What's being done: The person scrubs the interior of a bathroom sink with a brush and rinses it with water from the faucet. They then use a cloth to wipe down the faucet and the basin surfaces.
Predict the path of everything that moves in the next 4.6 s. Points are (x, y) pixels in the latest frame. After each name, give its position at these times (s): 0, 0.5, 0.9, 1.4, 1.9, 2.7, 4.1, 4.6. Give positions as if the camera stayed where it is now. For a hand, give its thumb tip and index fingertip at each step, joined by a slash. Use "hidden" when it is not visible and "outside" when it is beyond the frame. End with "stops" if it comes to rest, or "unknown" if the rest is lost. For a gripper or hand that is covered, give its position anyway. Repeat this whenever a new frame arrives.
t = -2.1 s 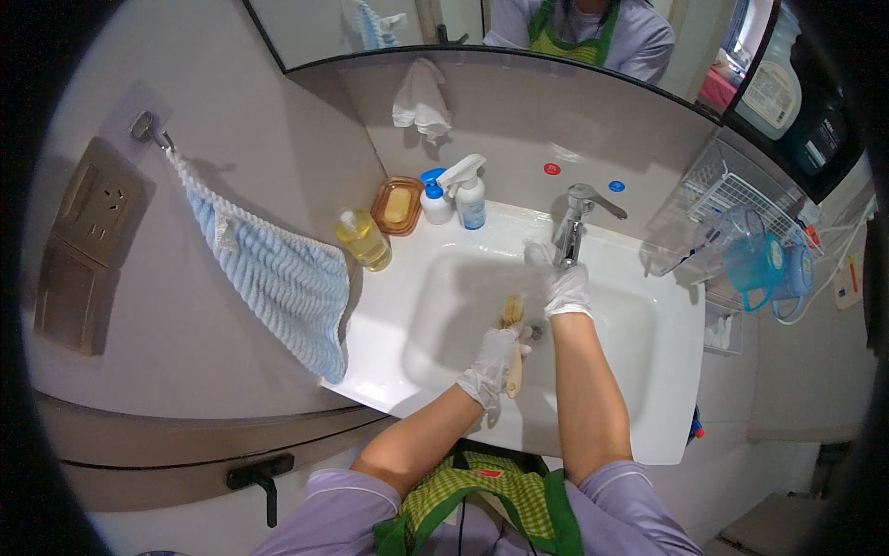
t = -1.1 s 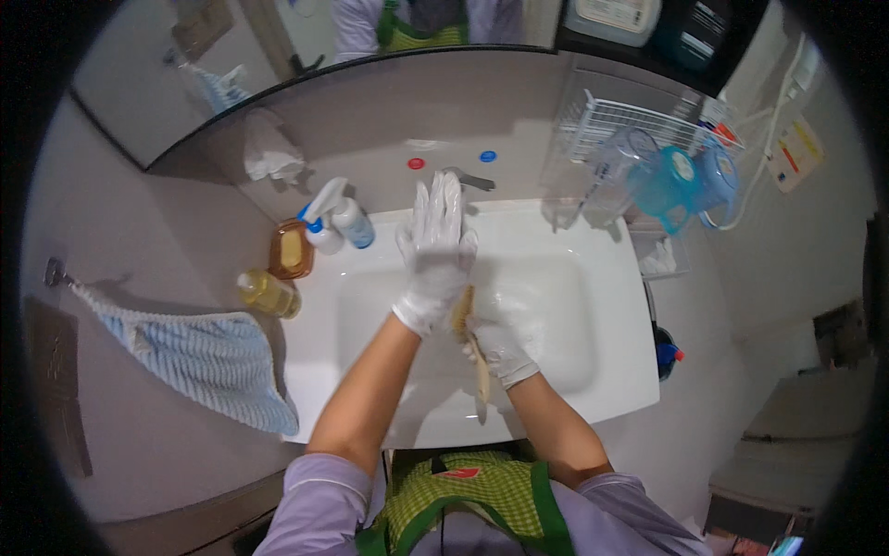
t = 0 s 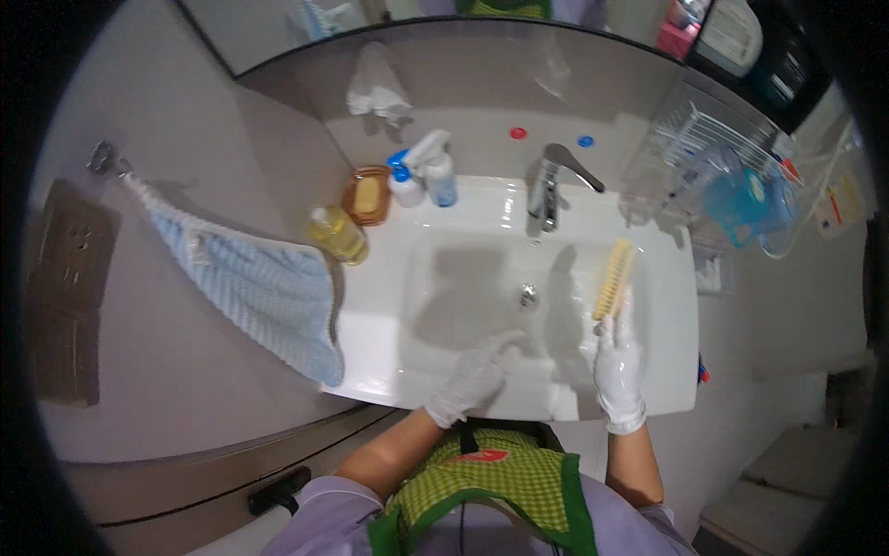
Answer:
wooden scrub brush: (610, 295) (448, 313) (340, 309) stops
left hand: (512, 354)/(515, 333) (449, 362)/(445, 355) (342, 345)/(335, 345) (388, 379)/(368, 356) (397, 375)/(366, 357) (389, 373)/(357, 352) (518, 297)/(530, 298) (528, 240)/(533, 242)
right hand: (597, 322)/(596, 308) (473, 336)/(467, 321) (645, 372)/(674, 354) (649, 282)/(679, 269) (655, 240)/(668, 229) (605, 332)/(616, 299) (631, 184)/(592, 179) (517, 246)/(523, 247)

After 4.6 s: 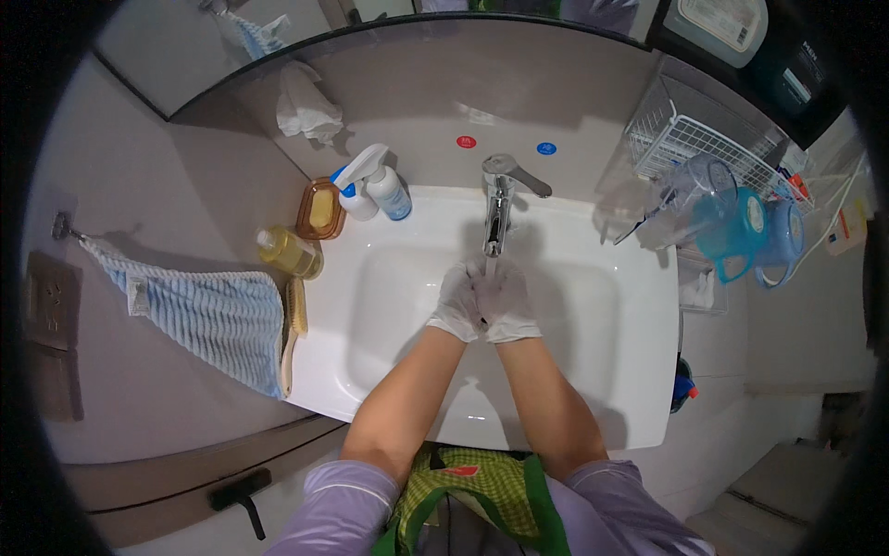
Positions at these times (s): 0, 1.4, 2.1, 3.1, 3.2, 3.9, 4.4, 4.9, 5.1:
left hand: (487, 260)/(494, 262) (463, 232)/(478, 222) (458, 288)/(468, 283) (395, 308)/(386, 278) (412, 307)/(407, 277) (437, 386)/(438, 369) (444, 384)/(446, 367) (475, 367)/(471, 347) (477, 332)/(485, 333)
right hand: (472, 268)/(482, 267) (500, 216)/(487, 219) (576, 241)/(603, 222) (418, 320)/(418, 299) (446, 360)/(448, 339) (457, 403)/(458, 382) (517, 404)/(513, 381) (491, 374)/(492, 348) (486, 332)/(479, 327)

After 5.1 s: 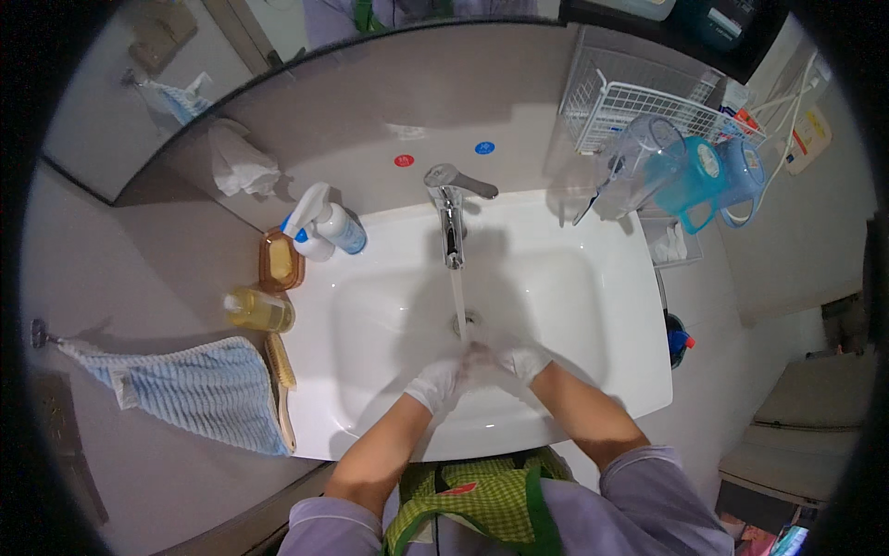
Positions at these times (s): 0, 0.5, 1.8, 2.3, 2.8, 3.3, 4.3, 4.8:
left hand: (461, 343)/(469, 342) (458, 265)/(473, 261) (452, 374)/(438, 350) (456, 370)/(452, 342) (450, 364)/(445, 332) (443, 365)/(435, 329) (521, 400)/(494, 377) (510, 414)/(496, 385)
right hand: (470, 342)/(462, 339) (476, 280)/(469, 277) (491, 345)/(506, 321) (466, 350)/(482, 316) (483, 338)/(501, 305) (487, 353)/(500, 317) (627, 336)/(613, 341) (685, 263)/(680, 260)

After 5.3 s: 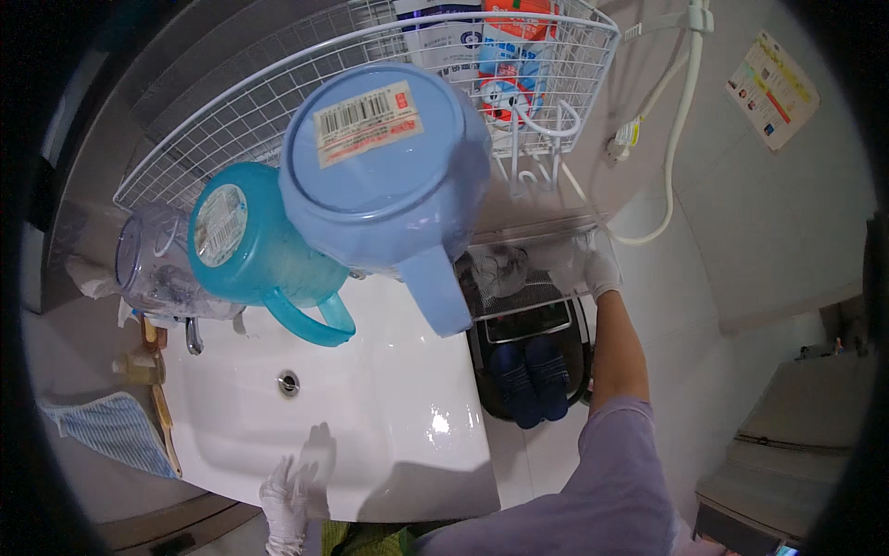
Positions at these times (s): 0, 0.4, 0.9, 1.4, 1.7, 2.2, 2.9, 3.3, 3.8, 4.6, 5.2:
white cleaning cloth: (569, 261) (595, 274) (380, 450) (385, 456) (467, 375) (454, 355) (369, 262) (285, 301) (347, 422) (377, 490) (201, 458)
left hand: (299, 485)/(286, 459) (317, 473)/(308, 448) (321, 423)/(334, 413) (391, 489)/(393, 463) (349, 493)/(352, 470) (313, 474)/(319, 455) (273, 483)/(278, 472) (261, 485)/(267, 472) (238, 476)/(248, 466) (223, 472)/(225, 461) (179, 443)/(175, 437)
right hand: (579, 258)/(586, 259) (620, 269)/(613, 261) (438, 416)/(431, 399) (385, 472)/(390, 425) (416, 439)/(425, 385) (416, 387)/(456, 342) (347, 273)/(367, 275) (274, 320)/(269, 291) (358, 405)/(353, 391) (370, 511)/(363, 473) (218, 489)/(204, 477)

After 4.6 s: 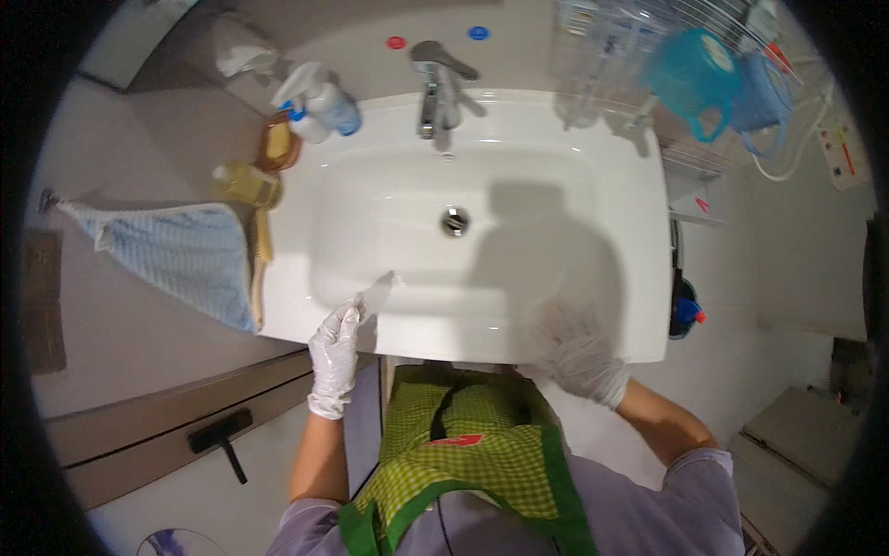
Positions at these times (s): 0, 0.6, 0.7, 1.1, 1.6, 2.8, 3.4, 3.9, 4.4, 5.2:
wooden scrub brush: (261, 260) (269, 255) (274, 255) (239, 232) (273, 257) (243, 209) stops
white cleaning cloth: (563, 331) (304, 305) (313, 301) (293, 313) (323, 225) (367, 165) (352, 185) (383, 128) (447, 169) (439, 166)
white spray bottle: (331, 104) (331, 104) (331, 104) (331, 104) (331, 104) (336, 105) (298, 130) (305, 126) (314, 106) (332, 106)
white bottle with blue pump: (306, 124) (306, 124) (306, 124) (306, 124) (306, 124) (310, 120) (267, 142) (280, 128) (293, 114) (304, 117)
left hand: (353, 312)/(357, 300) (268, 288)/(264, 280) (269, 285)/(267, 283) (251, 307)/(251, 301) (270, 292)/(260, 277) (342, 112)/(296, 100) (316, 126)/(302, 112) (298, 123)/(297, 109) (340, 95)/(323, 83) (355, 122)/(315, 93)
right hand: (535, 362)/(534, 319) (312, 346)/(293, 332) (316, 320)/(306, 302) (289, 321)/(279, 310) (314, 237)/(308, 222) (353, 176)/(351, 159) (325, 183)/(323, 165) (357, 150)/(373, 120) (442, 171)/(462, 154) (429, 167)/(437, 152)

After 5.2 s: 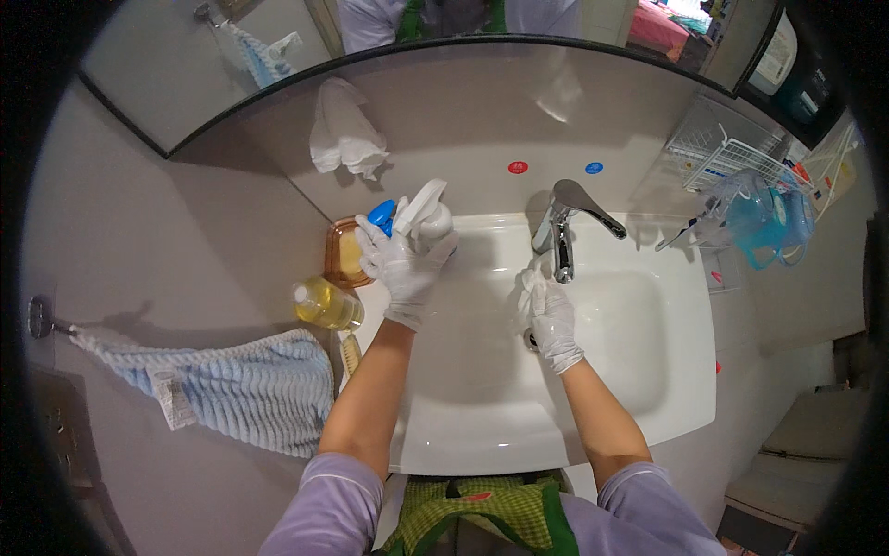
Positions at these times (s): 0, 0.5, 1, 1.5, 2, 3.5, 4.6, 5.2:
white cleaning cloth: (533, 289) (459, 289) (438, 333) (464, 424) (601, 327) (653, 251) (612, 228) (539, 315)
chrome faucet lever: (588, 206) (588, 206) (588, 206) (588, 206) (588, 206) (588, 206) (563, 191) (560, 186)
left hand: (451, 241)/(403, 202) (403, 317)/(362, 293) (369, 381)/(374, 363) (399, 374)/(408, 362) (415, 385)/(422, 379) (512, 396)/(519, 393) (512, 323)/(521, 312) (541, 295)/(540, 290)
right hand: (526, 291)/(528, 273) (447, 303)/(443, 264) (428, 371)/(436, 338) (480, 439)/(467, 416) (589, 337)/(603, 310) (649, 246)/(663, 228) (633, 203)/(615, 190) (540, 280)/(517, 290)

